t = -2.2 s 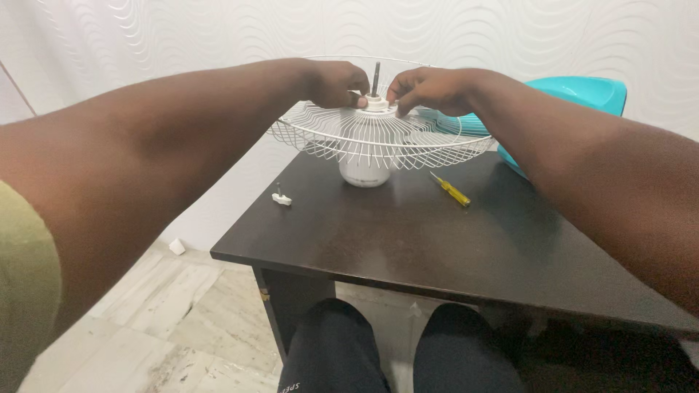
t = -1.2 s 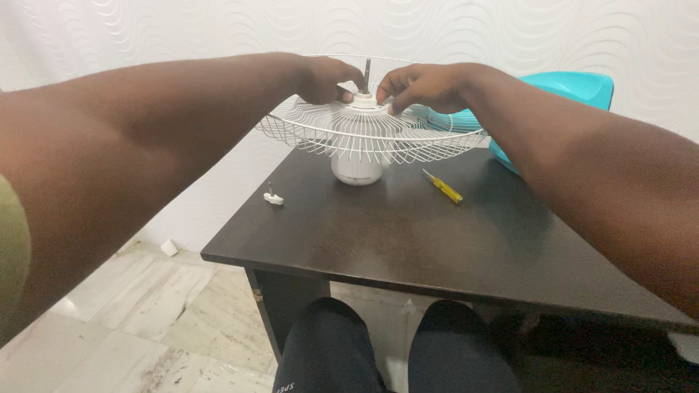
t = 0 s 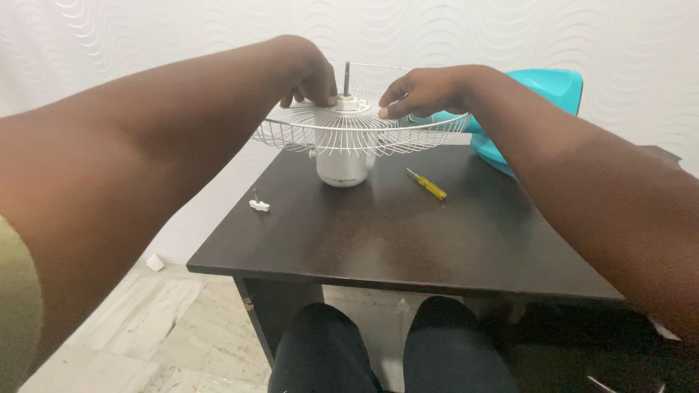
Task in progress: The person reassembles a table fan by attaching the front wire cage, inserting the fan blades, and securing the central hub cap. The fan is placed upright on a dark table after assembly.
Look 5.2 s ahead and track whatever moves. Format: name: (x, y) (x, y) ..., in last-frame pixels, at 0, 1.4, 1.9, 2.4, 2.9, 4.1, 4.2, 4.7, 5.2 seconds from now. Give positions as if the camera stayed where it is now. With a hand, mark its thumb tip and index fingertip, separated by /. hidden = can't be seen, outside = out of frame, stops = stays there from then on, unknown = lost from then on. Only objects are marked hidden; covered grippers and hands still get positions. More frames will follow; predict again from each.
translucent three-blade fan propeller: hidden outside outside outside outside outside outside outside (697, 194)
left hand: (330, 105)/(330, 97) (478, 113)/(441, 99) (516, 185)/(525, 169) (505, 180)/(508, 160) (515, 184)/(519, 156) (512, 207)/(507, 202) (511, 206)/(506, 202) (509, 204)/(494, 202) (508, 206)/(496, 204)
right hand: (380, 119)/(386, 106) (474, 68)/(471, 72) (495, 148)/(479, 149) (496, 162)/(482, 164) (517, 159)/(520, 169) (609, 171)/(599, 179) (610, 170)/(602, 177) (616, 170)/(616, 168) (607, 173)/(612, 179)

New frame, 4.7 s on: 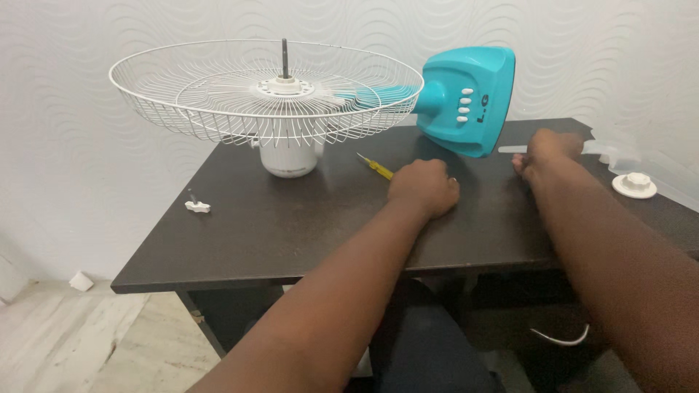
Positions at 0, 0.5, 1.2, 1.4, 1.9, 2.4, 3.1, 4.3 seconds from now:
translucent three-blade fan propeller: (615, 155) (610, 157) (583, 122) (585, 120) (605, 65) (582, 19) (333, 44) (258, 43)
left hand: (454, 183)/(440, 182) (453, 185)/(441, 184) (454, 186)/(445, 186) (455, 187)/(446, 187) (460, 188)/(450, 188) (486, 161)/(485, 151) (287, 55)/(265, 41) (258, 111)/(264, 91)
right hand: (543, 140)/(543, 139) (536, 144)/(540, 149) (553, 127)/(550, 132) (545, 130)/(540, 133) (569, 114)/(562, 111) (578, 71)/(560, 63) (399, 61)/(389, 51) (340, 36)/(329, 37)

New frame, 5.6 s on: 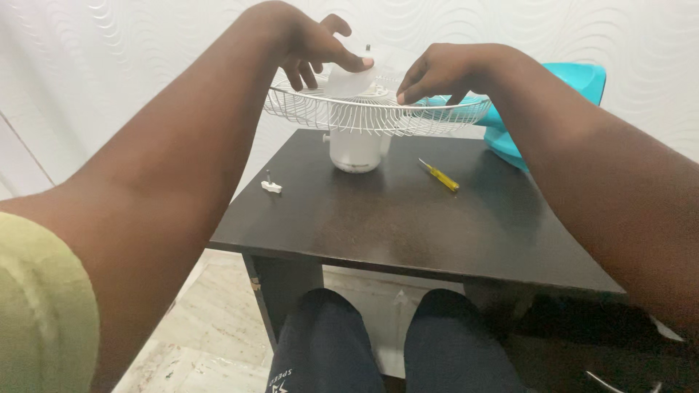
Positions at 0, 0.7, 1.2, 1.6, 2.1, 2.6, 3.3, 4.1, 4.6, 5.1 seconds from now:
left hand: (368, 68)/(341, 31) (364, 51)/(342, 34) (366, 52)/(350, 36) (366, 50)/(355, 36) (384, 51)/(380, 39) (383, 48)/(385, 40) (369, 55)/(372, 54) (391, 46)/(381, 47) (394, 74)/(386, 48) (360, 54)/(379, 40)
right hand: (404, 102)/(403, 93) (407, 95)/(405, 92) (410, 98)/(403, 93) (421, 71)/(425, 75) (433, 45)/(438, 85) (447, 45)/(461, 60) (432, 60)/(437, 68) (484, 6)/(470, 35) (563, 130)/(563, 140) (609, 179)/(673, 158)

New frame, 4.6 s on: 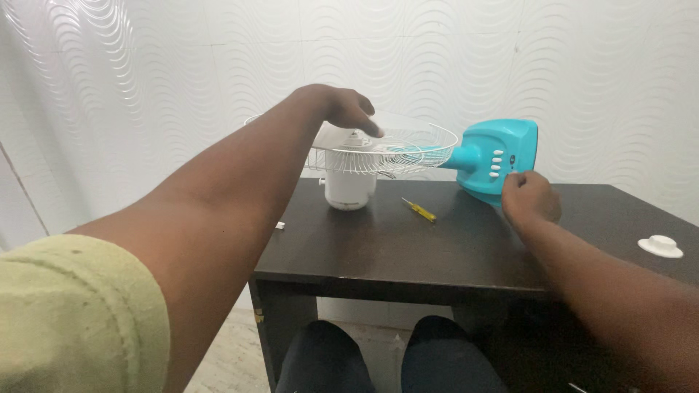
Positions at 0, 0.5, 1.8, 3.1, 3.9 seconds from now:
translucent three-blade fan propeller: (356, 127) (362, 119) (356, 128) (357, 140) (361, 146)
round white hub cap: (661, 246) (661, 246) (473, 136) (363, 134) (359, 132)
left hand: (374, 131)/(368, 111) (347, 116)/(362, 106) (354, 119)/(356, 119) (351, 154)/(356, 128) (360, 145)/(353, 124)
right hand: (514, 173)/(516, 182) (562, 215)/(610, 196) (475, 123)/(479, 124) (361, 140)/(372, 127) (411, 155)/(415, 145)

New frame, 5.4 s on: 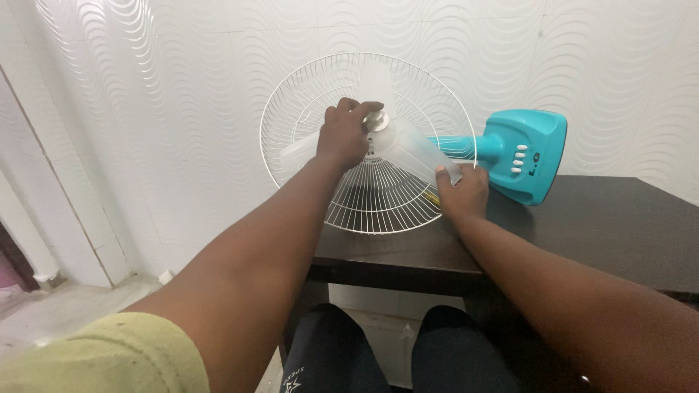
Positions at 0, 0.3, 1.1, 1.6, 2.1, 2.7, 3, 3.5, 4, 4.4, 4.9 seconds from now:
left hand: (370, 128)/(377, 105) (387, 124)/(370, 104) (379, 120)/(366, 110) (378, 125)/(362, 103) (382, 126)/(360, 112) (380, 126)/(363, 108) (366, 120)/(359, 103) (368, 123)/(361, 105) (383, 130)/(366, 107) (380, 128)/(377, 111) (374, 123)/(366, 106)

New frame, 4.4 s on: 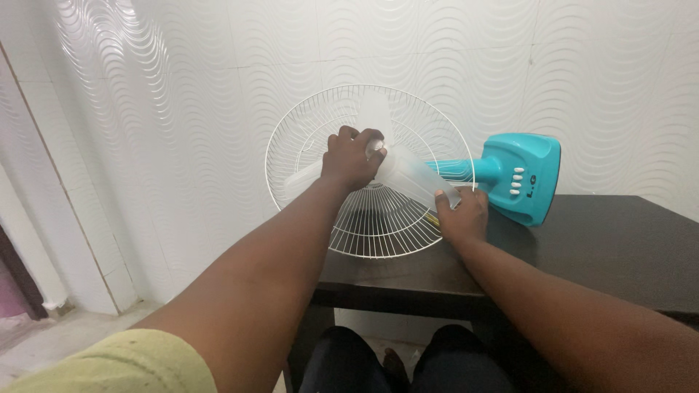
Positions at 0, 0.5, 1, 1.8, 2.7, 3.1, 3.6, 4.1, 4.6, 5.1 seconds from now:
left hand: (382, 154)/(379, 137) (377, 149)/(369, 133) (381, 155)/(366, 134) (379, 157)/(366, 134) (373, 165)/(368, 138) (373, 166)/(360, 144) (372, 166)/(358, 139) (373, 165)/(362, 144) stops
right hand: (439, 194)/(454, 193) (440, 195)/(456, 194) (440, 192)/(456, 192) (440, 193)/(455, 191) (388, 177)/(387, 141) (394, 175)/(386, 143) (393, 175)/(387, 146) stops

